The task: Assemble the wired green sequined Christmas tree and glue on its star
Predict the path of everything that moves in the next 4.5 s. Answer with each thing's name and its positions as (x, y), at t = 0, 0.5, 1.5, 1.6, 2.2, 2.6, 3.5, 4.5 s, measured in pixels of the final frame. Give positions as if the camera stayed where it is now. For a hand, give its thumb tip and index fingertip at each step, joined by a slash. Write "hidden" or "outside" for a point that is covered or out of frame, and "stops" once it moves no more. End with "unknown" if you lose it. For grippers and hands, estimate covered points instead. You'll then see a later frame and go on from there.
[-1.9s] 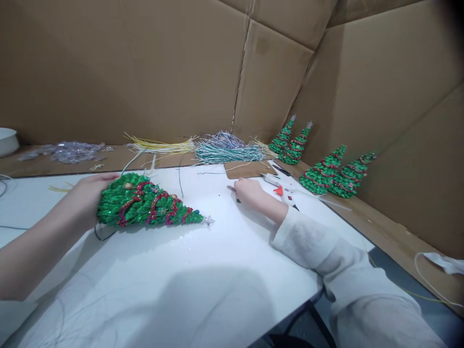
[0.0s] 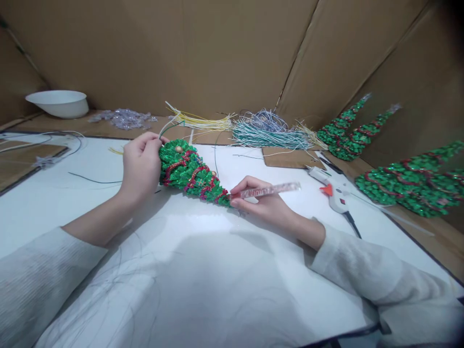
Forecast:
green sequined Christmas tree with wires and star: (190, 173) (195, 176) (197, 177) (197, 176) (200, 178) (203, 183) stops
thin reddish metal ruler: (265, 190) (271, 198) (267, 209) (266, 209) (264, 204) (259, 188) (266, 198) (265, 200)
left hand: (161, 143)/(169, 147) (184, 147)/(182, 147) (186, 146)/(189, 145) (187, 146)/(190, 145) (192, 145)/(195, 144) (195, 149)/(197, 149) (195, 149)/(198, 149) (197, 149)/(198, 153)
right hand: (232, 202)/(235, 198) (235, 205)/(238, 205) (233, 209)/(231, 212) (231, 210)/(229, 213) (227, 209)/(228, 211) (228, 212)/(231, 212) (231, 216)/(232, 217) (227, 211)/(231, 217)

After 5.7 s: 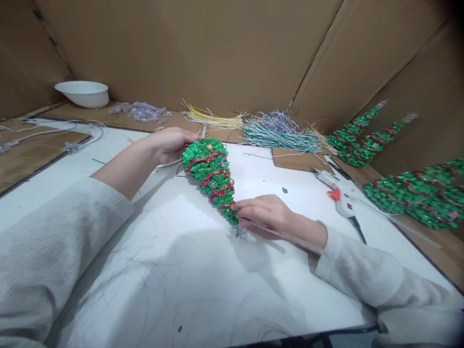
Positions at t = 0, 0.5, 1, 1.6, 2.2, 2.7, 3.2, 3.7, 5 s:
thin reddish metal ruler: (279, 235) (274, 263) (274, 263) (280, 232) (280, 220) (274, 199) (274, 200) (275, 201) (293, 194)
right hand: (241, 225)/(238, 220) (239, 235)/(242, 237) (239, 231)/(241, 237) (240, 223)/(236, 222) (239, 218)/(237, 221) (236, 211)/(235, 216) (234, 208)/(236, 216) (234, 207)/(236, 216) (257, 190)/(251, 194)

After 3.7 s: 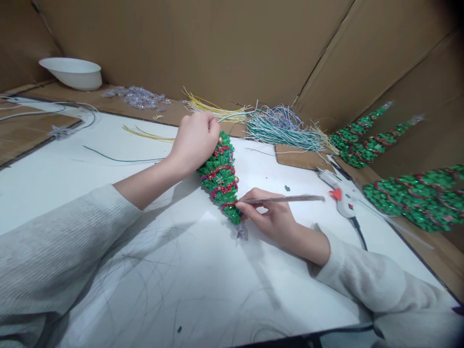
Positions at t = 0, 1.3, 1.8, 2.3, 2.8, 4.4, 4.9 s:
green sequined Christmas tree with wires and star: (220, 176) (206, 167) (207, 165) (210, 166) hidden hidden (214, 181)
thin reddish metal ruler: (281, 199) (300, 193) (298, 208) (290, 220) (298, 207) (291, 210) (281, 226)
left hand: (214, 123)/(215, 138) (187, 138)/(191, 137) (192, 131)/(194, 129) (193, 138)/(195, 134) unknown
right hand: (238, 205)/(239, 214) (263, 187)/(257, 192) (259, 205)/(266, 205) (256, 207)/(256, 208) (268, 198)/(274, 203) (269, 192)/(271, 194) (268, 198)/(268, 205)

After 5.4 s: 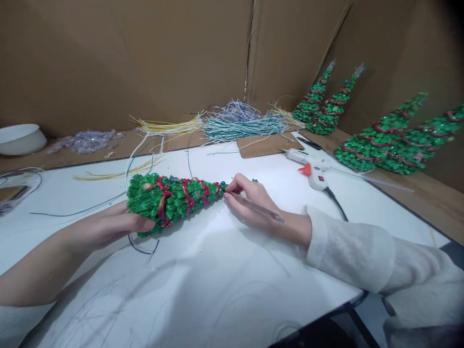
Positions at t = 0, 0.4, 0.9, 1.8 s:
thin reddish metal ruler: (256, 206) (263, 209) (262, 231) (264, 216)
left hand: (149, 219)/(172, 212) (146, 220)/(173, 204) (148, 220)/(176, 202) (151, 223)/(172, 211)
right hand: (228, 195)/(230, 196) (230, 199)/(233, 198) (233, 206)/(233, 211) (229, 205)/(234, 205)

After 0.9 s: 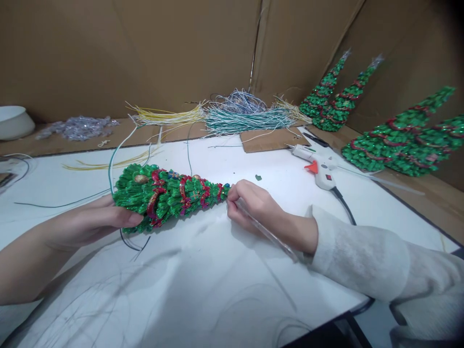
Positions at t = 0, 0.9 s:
thin reddish metal ruler: (265, 231) (268, 215)
left hand: (142, 215)/(173, 196) (146, 219)/(169, 206)

